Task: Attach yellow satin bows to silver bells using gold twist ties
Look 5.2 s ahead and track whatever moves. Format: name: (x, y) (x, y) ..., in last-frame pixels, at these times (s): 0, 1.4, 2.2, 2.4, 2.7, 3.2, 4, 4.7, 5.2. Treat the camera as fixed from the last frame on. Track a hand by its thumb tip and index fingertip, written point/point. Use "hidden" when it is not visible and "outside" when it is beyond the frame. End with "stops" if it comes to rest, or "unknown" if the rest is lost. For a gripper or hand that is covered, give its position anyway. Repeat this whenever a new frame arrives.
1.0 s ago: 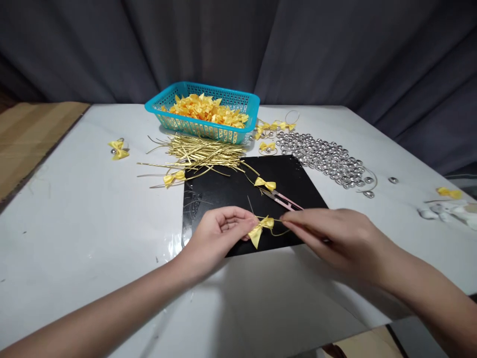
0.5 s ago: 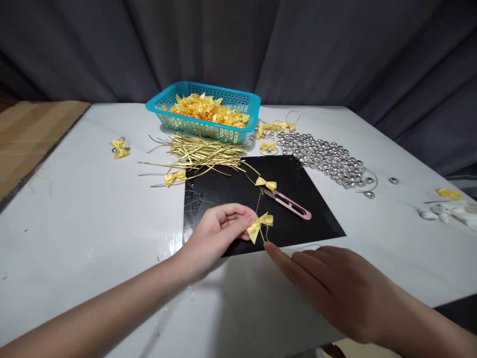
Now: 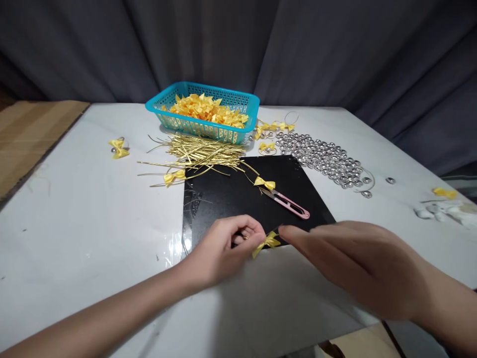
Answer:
yellow satin bow with silver bell and gold twist tie: (266, 242) (255, 227) (256, 233) (257, 235) (259, 239) (258, 232) (256, 225) (257, 228) (258, 228)
needle with thin gold thread: (277, 232) (262, 240) (266, 243) (266, 242) (266, 238) (268, 239) (263, 238) (259, 240) (280, 221)
left hand: (268, 231)/(263, 244) (256, 216)/(255, 225) (261, 220)/(260, 228) (262, 223)/(261, 228) (263, 228)/(259, 229) (260, 225)/(261, 223) (257, 218)/(263, 218) (260, 218)/(259, 228) (259, 220)/(257, 229)
right hand: (306, 249)/(283, 245) (263, 218)/(269, 222) (258, 213)/(255, 219) (260, 214)/(257, 221) (260, 215)/(258, 226) (261, 212)/(260, 222) (258, 209)/(263, 217) (257, 209)/(261, 216) (285, 178)/(286, 185)

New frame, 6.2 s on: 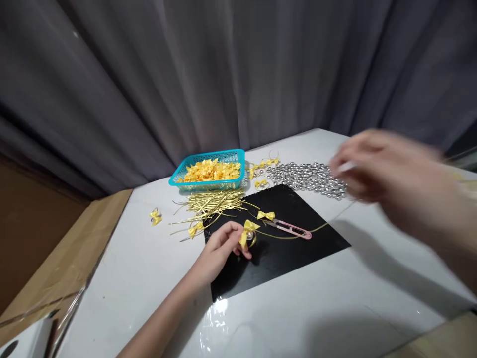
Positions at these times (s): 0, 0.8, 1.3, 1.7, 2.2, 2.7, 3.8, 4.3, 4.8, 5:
yellow satin bow with silver bell and gold twist tie: (248, 234) (256, 230) (252, 224) (255, 225) (250, 226) (256, 215) (251, 220) (248, 218) stops
needle with thin gold thread: (296, 238) (274, 248) (270, 245) (275, 253) (272, 248) (267, 244) (252, 252) stops
left hand: (245, 229)/(246, 239) (265, 228)/(254, 235) (252, 220)/(253, 236) (253, 226)/(247, 225) (246, 226)/(249, 234) (246, 224)/(252, 229) (244, 215)/(242, 222) (247, 219)/(239, 217) (245, 220)/(241, 221) (243, 218)/(237, 217)

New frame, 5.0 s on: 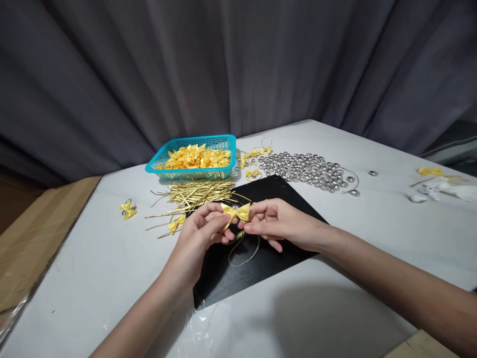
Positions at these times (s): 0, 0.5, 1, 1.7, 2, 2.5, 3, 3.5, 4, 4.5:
yellow satin bow with silver bell and gold twist tie: (236, 213) (234, 211) (234, 214) (228, 208) (229, 209) (258, 233) (242, 207) (240, 228) (202, 241) (222, 253)
needle with thin gold thread: (245, 255) (250, 247) (251, 245) (245, 245) (245, 243) (258, 216) (257, 232) (245, 218) (254, 266) (250, 274)
left hand: (234, 213)/(227, 212) (231, 212)/(223, 212) (233, 213)/(225, 212) (227, 209)/(218, 208) (226, 209)/(220, 207) (249, 227)/(246, 228) (228, 212)/(227, 215) (235, 215)/(234, 229) (216, 203)/(215, 229) (233, 240)/(233, 244)
right hand: (241, 232)/(245, 228) (245, 214)/(251, 223) (245, 219)/(250, 229) (249, 247)/(254, 258) (250, 250)/(254, 259) (250, 214)/(237, 207) (253, 216)/(249, 214) (264, 245)/(249, 239) (291, 295)/(273, 258) (220, 234)/(242, 246)

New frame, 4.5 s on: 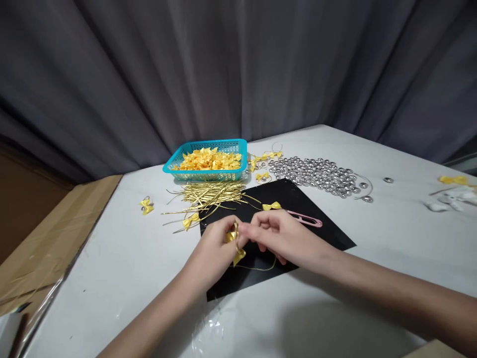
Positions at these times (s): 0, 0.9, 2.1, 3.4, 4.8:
yellow satin bow with silver bell and gold twist tie: (236, 247) (241, 218) (236, 224) (240, 231) (238, 231)
needle with thin gold thread: (262, 267) (260, 259) (258, 233) (267, 229) (288, 220)
left hand: (245, 237)/(245, 240) (247, 211)/(244, 212) (243, 215)/(233, 212) (254, 243)/(249, 226) (236, 240)/(247, 240)
right hand: (235, 229)/(254, 242) (254, 210)/(246, 225) (270, 229)/(262, 235) (263, 239)/(258, 227) (282, 190)/(285, 202)

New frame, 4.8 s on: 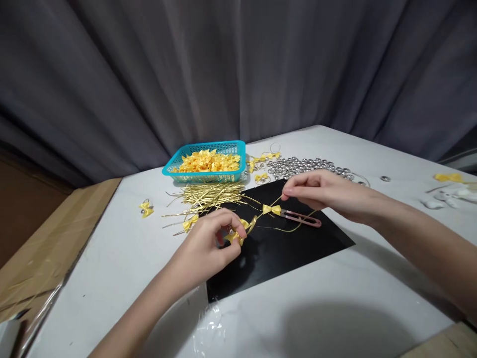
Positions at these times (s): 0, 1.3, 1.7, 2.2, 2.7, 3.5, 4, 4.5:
yellow satin bow with silver bell and gold twist tie: (238, 232) (237, 221) (239, 226) (241, 229) (238, 236) (231, 227) (230, 225) (234, 232)
needle with thin gold thread: (287, 221) (262, 243) (263, 250) (286, 216) (267, 233) (280, 218) hidden hidden
left hand: (236, 241)/(246, 241) (250, 236)/(238, 226) (246, 231)/(239, 224) (251, 238)/(246, 226) (248, 235)/(245, 231) (241, 230)/(236, 221) (239, 233)/(237, 218) (247, 240)/(244, 226)
right hand: (280, 191)/(284, 203) (259, 218)/(274, 229) (266, 228)/(288, 237) (304, 176)/(308, 184) (245, 226)/(256, 235) (301, 208)/(298, 214) unknown

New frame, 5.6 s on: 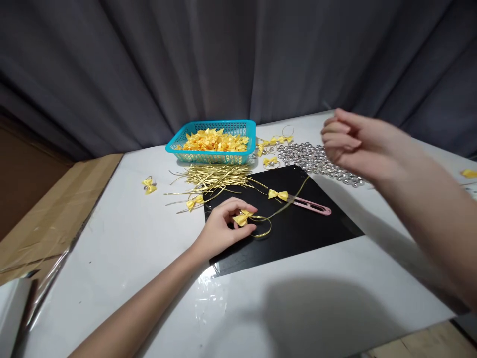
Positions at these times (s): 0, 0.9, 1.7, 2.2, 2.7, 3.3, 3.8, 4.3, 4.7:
yellow satin bow with silver bell and gold twist tie: (242, 218) (249, 222) (249, 213) (250, 205) (255, 204) (255, 208) (257, 208) (255, 208) (258, 209)
needle with thin gold thread: (297, 193) (258, 232) (258, 227) (260, 220) (259, 222) (280, 211) (281, 212) (292, 215) (255, 216)
left hand: (256, 226)/(257, 215) (252, 209)/(257, 227) (254, 217)/(256, 204) (255, 217)/(248, 205) (254, 211)/(254, 208) (251, 212)/(251, 210) (254, 215)/(255, 210) (248, 214)/(256, 219) (249, 216)/(255, 216)
right hand: (329, 115)/(333, 130) (245, 208)/(264, 221) (251, 212)/(256, 224) (255, 209)/(260, 220) (256, 210)/(257, 219) (255, 222)/(259, 230) (255, 222)/(258, 231) (298, 177)/(298, 189) (253, 215)/(255, 225)

